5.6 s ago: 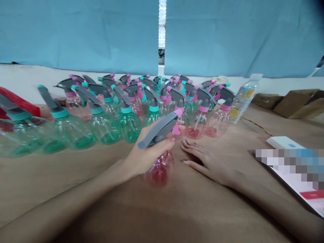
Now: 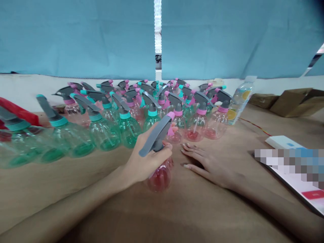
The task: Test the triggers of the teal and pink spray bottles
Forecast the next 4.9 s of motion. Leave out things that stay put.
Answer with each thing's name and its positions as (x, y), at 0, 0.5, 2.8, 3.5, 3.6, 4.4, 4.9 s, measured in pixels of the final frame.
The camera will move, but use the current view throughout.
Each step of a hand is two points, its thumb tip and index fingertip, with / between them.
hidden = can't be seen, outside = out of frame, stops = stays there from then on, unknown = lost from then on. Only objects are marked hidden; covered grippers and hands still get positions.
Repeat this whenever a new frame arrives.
pink spray bottle: (159, 161) (160, 160) (175, 154) (244, 152) (249, 152) (235, 118) (235, 118)
left hand: (169, 145)/(174, 132) (170, 145)/(175, 139) (192, 142)/(195, 129) (289, 155)/(265, 123) (302, 162)/(266, 120) (224, 178)/(225, 166) (221, 178)/(225, 170)
right hand: (187, 168)/(182, 150) (187, 168)/(182, 150) (201, 191)/(190, 147) (243, 175)/(243, 151) (251, 169)/(248, 147) (237, 124)/(233, 106) (238, 125)/(239, 107)

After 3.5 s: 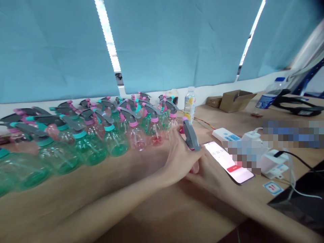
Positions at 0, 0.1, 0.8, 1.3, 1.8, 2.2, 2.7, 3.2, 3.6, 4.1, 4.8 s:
pink spray bottle: (191, 150) (193, 150) (190, 122) (190, 122) (190, 125) stops
left hand: (202, 148)/(187, 128) (208, 152)/(188, 125) (174, 176)/(176, 165) (171, 177)/(174, 169) (154, 183)/(160, 181) (119, 201)/(127, 204) (61, 221)/(73, 236) outside outside outside outside
right hand: (183, 170)/(183, 151) (188, 164)/(186, 146) (187, 128)/(183, 114) (187, 128)/(188, 114) (140, 234)/(134, 214) outside outside (13, 235)/(5, 235) outside outside outside/(3, 195)

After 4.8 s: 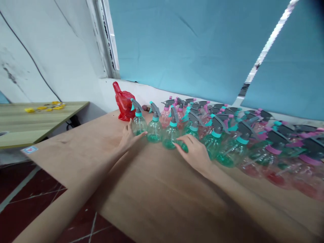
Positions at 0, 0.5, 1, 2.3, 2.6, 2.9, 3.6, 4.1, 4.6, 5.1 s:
teal spray bottle: (139, 122) (139, 122) (139, 122) hidden (136, 122) (139, 136) (278, 206) outside outside outside
left hand: (146, 132)/(133, 118) (175, 136)/(166, 125) (171, 130)/(163, 124) unknown
right hand: (176, 144)/(177, 141) (185, 141)/(199, 128) (183, 139)/(196, 130) (207, 145)/(219, 136) (211, 150)/(225, 137) (208, 165)/(214, 153) (261, 183)/(252, 165) (304, 193)/(291, 166) (307, 194)/(305, 191) (309, 193)/(298, 182)

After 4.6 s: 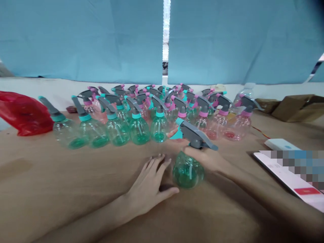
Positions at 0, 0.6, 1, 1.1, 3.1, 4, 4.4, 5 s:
teal spray bottle: (189, 159) (190, 157) (186, 156) (183, 154) (186, 152) stops
left hand: (177, 192)/(171, 162) (174, 186)/(171, 163) stops
right hand: (186, 151)/(183, 149) (186, 150)/(178, 144) (178, 146)/(169, 130) (176, 145)/(167, 129) (182, 146)/(176, 142) (174, 144)/(165, 125) (177, 145)/(166, 128) (177, 144)/(166, 136)

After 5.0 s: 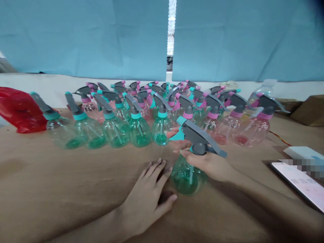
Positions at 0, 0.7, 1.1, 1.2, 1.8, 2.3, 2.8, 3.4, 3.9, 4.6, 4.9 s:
right hand: (181, 152)/(168, 141) (186, 156)/(171, 140) (187, 156)/(178, 152) (186, 156)/(172, 148) (182, 153)/(170, 136) (182, 153)/(170, 130) (182, 151)/(172, 150) (181, 153)/(172, 152) (187, 156)/(177, 144) (181, 152)/(175, 151) (181, 151)/(177, 152)

